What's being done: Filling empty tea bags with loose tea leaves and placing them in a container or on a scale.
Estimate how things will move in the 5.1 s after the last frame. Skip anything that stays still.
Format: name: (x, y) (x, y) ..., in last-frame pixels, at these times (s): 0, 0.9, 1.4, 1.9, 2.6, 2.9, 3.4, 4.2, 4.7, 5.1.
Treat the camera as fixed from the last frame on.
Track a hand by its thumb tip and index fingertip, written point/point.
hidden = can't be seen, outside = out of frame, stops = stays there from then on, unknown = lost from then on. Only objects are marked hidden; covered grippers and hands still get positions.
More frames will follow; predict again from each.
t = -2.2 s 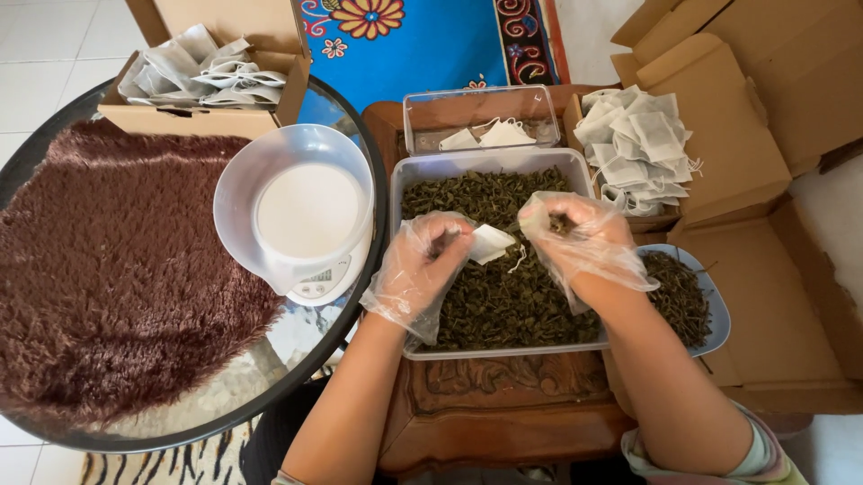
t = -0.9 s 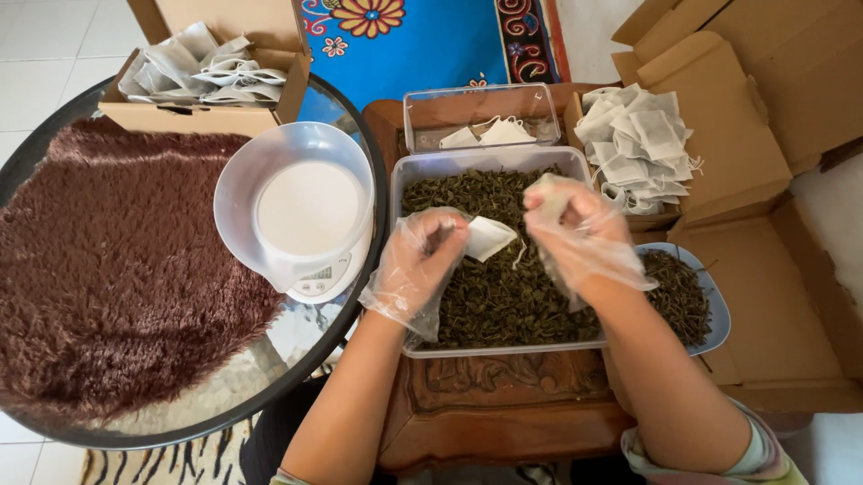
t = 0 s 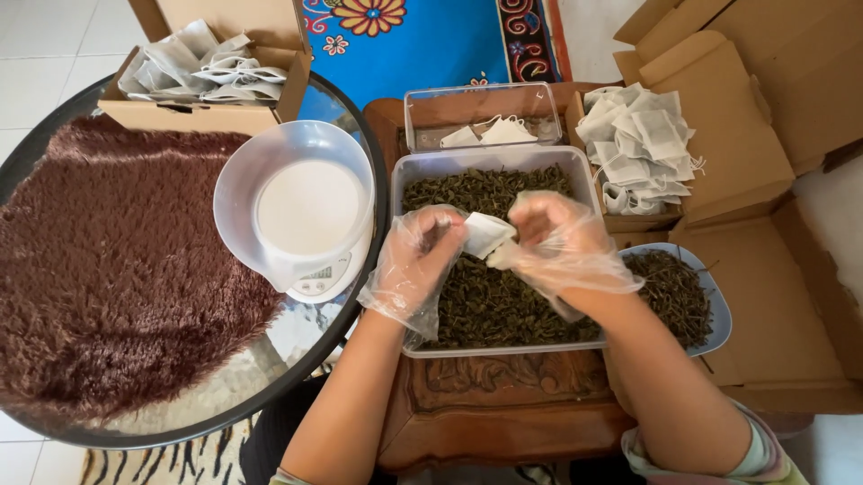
white drawstring tea bag: (487, 234) (489, 236) (489, 241) (489, 241) (491, 243) (490, 245) (490, 246) (483, 255) (489, 249) (481, 247)
left hand: (466, 227)/(465, 227) (462, 231)/(459, 240) (471, 234)/(472, 241) (472, 237)/(471, 247) (470, 236)/(469, 246) (470, 236)/(468, 246) (473, 238)/(470, 250) (471, 242)/(475, 246) (469, 237)/(473, 244) (461, 231)/(463, 234)
right hand: (511, 217)/(514, 220) (640, 217)/(610, 188) (526, 220)/(526, 198) (519, 215)/(528, 200) (524, 225)/(530, 192) (517, 225)/(531, 206) (509, 224)/(512, 215) (492, 238)/(498, 226) (502, 237)/(507, 220) (488, 240)/(498, 217)

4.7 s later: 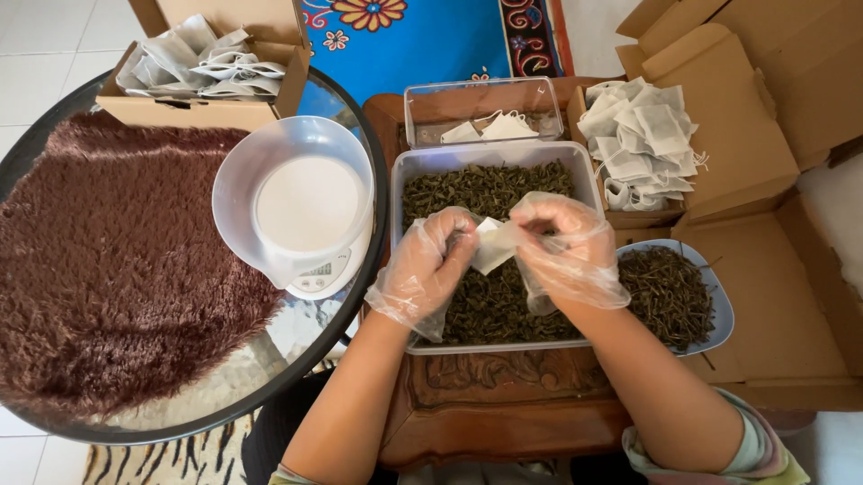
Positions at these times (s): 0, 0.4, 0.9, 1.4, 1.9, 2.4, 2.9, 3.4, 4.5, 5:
white drawstring tea bag: (491, 245) (482, 244) (481, 237) (471, 239) (468, 236) (474, 252) (469, 241) (486, 226) (444, 227) (459, 231)
left hand: (471, 234)/(475, 240) (463, 227)/(465, 231) (470, 226)/(472, 228) (464, 219)/(469, 228) (460, 217)/(464, 228) (479, 235)/(481, 242) (462, 225)/(469, 232) (482, 239)/(487, 213) (458, 226)/(460, 219) (464, 241)/(467, 229)
right hand: (503, 234)/(509, 216) (489, 236)/(500, 214) (485, 237)/(482, 221) (490, 230)/(486, 226) (493, 235)/(489, 234) (477, 271)/(466, 251) (472, 260)/(479, 251) (477, 263)/(478, 256) (479, 323)/(464, 295) (512, 253)/(518, 268)

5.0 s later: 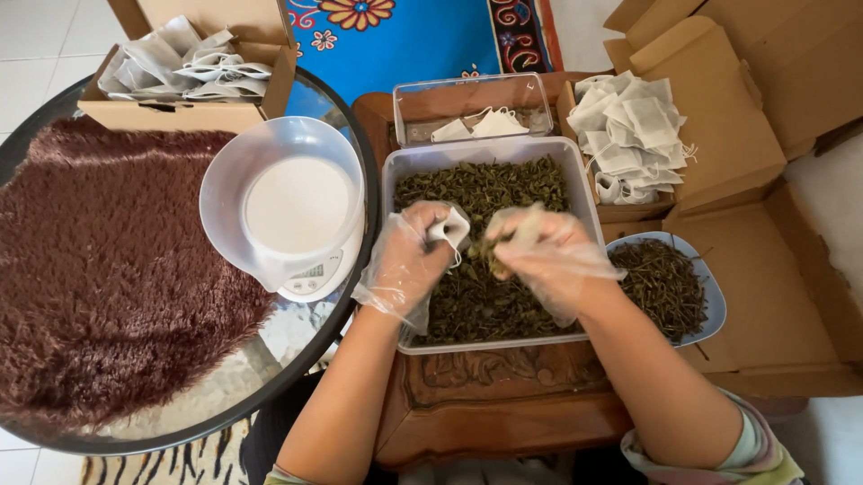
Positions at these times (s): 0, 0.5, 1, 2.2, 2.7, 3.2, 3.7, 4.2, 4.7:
white drawstring tea bag: (450, 229) (462, 246) (459, 248) (462, 240) (469, 234) (482, 251) (476, 253) (459, 225) (450, 219)
left hand: (456, 239)/(458, 227) (462, 261)/(469, 244) (463, 264)/(469, 247) (469, 258)/(472, 241) (477, 246)/(480, 227) (475, 238)/(477, 238) (475, 242)/(479, 244) (468, 243)/(468, 222) (451, 241)/(448, 208)
right hand: (504, 250)/(510, 265) (491, 244)/(493, 227) (494, 240)/(493, 227) (493, 242)/(491, 237) (496, 230)/(494, 226) (486, 255)/(482, 236) (478, 277)/(473, 268) (496, 243)/(494, 238) (470, 337)/(449, 308)

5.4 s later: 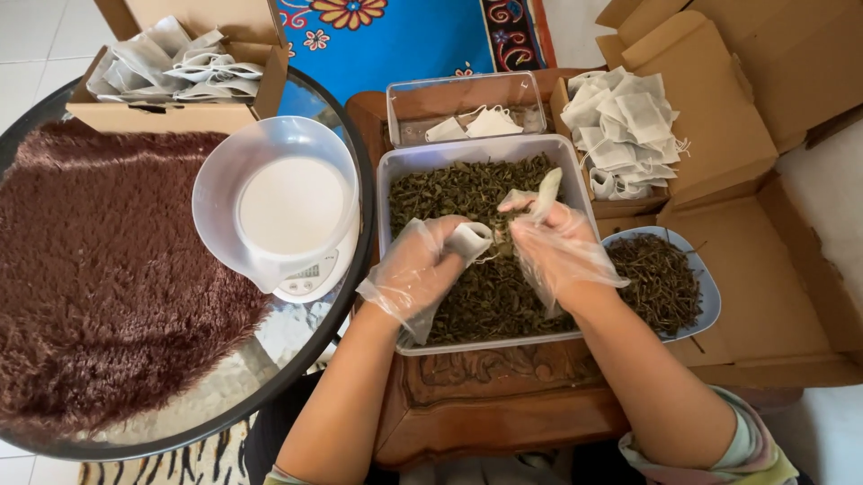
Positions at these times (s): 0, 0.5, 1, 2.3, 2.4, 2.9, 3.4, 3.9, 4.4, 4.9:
left hand: (467, 259)/(488, 236) (465, 263)/(485, 242) (466, 261)/(487, 240) (467, 262)/(486, 246) (468, 260)/(487, 243) (478, 262)/(487, 248) (478, 255)/(480, 236) (474, 239)/(484, 230) (472, 242)/(490, 241) (489, 263)/(494, 238)
right hand: (513, 235)/(504, 215) (499, 236)/(489, 220) (493, 239)/(501, 226) (512, 212)/(503, 215) (509, 214)/(504, 218) (485, 242)/(487, 248) (514, 226)/(520, 220) (481, 247)/(479, 233) (475, 273)/(476, 252) (491, 262)/(488, 256)

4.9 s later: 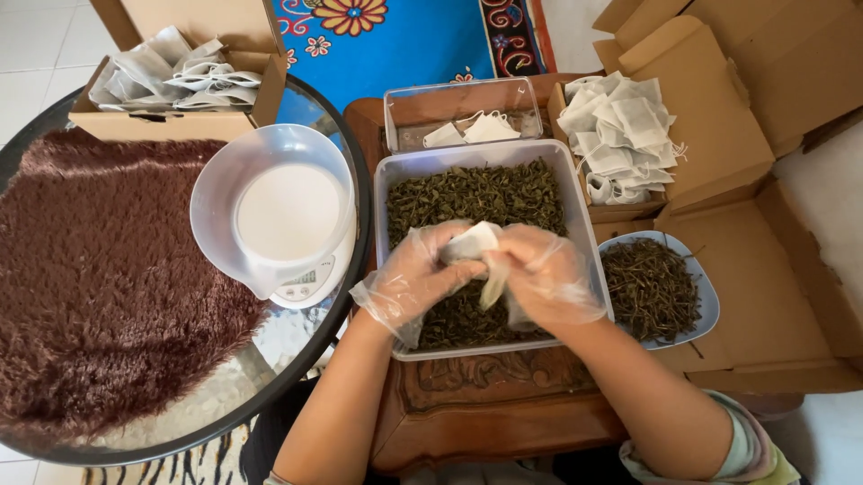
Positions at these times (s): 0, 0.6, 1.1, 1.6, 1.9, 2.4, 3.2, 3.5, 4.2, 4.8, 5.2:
white drawstring tea bag: (472, 242) (466, 255) (462, 257) (457, 261) (456, 261) (459, 261) (291, 163) (270, 208) stops
left hand: (485, 269)/(490, 243) (480, 273)/(485, 257) (486, 274)/(485, 259) (474, 278)/(488, 256) (474, 266)/(478, 261) (486, 270)/(477, 265) (481, 285)/(457, 274) (481, 284)/(458, 276) (467, 308)/(464, 285) (471, 304)/(459, 306) (481, 307)/(463, 307)
right hand: (488, 267)/(484, 261) (470, 268)/(470, 260) (481, 258)/(473, 249) (478, 262)/(478, 258) (467, 264)/(470, 264) (479, 263)/(477, 267) (310, 163)/(305, 167) (281, 215)/(283, 214) (463, 264)/(474, 270) (474, 264)/(478, 269) (476, 265)/(476, 265)

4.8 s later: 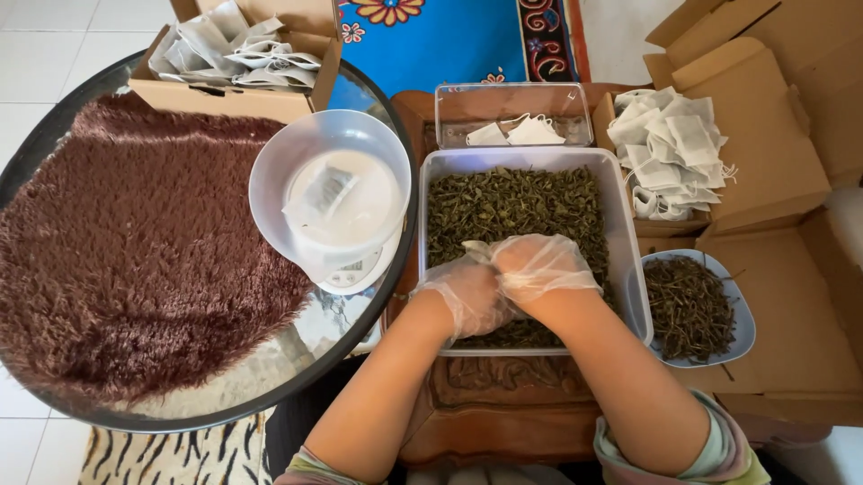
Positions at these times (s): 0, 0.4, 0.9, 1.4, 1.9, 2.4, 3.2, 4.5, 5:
white drawstring tea bag: (321, 193) (321, 193) (321, 193) (321, 193) (316, 182) (487, 167) (508, 234) (505, 228) (510, 233)
left hand: (508, 307)/(494, 308) (517, 310)/(496, 309) (514, 308)/(496, 305) (528, 298)/(510, 293) (517, 270)/(499, 255) (527, 269)/(507, 225) (509, 251)/(514, 229) (513, 254)/(513, 233) (519, 258)/(518, 242)
right hand: (511, 267)/(513, 272) (513, 267)/(511, 267) (514, 269)/(509, 262) (424, 208)/(443, 199) (335, 195)/(328, 174) (477, 206)/(478, 175) (531, 225)/(538, 211) (541, 226)/(544, 227) (507, 246)/(520, 249)

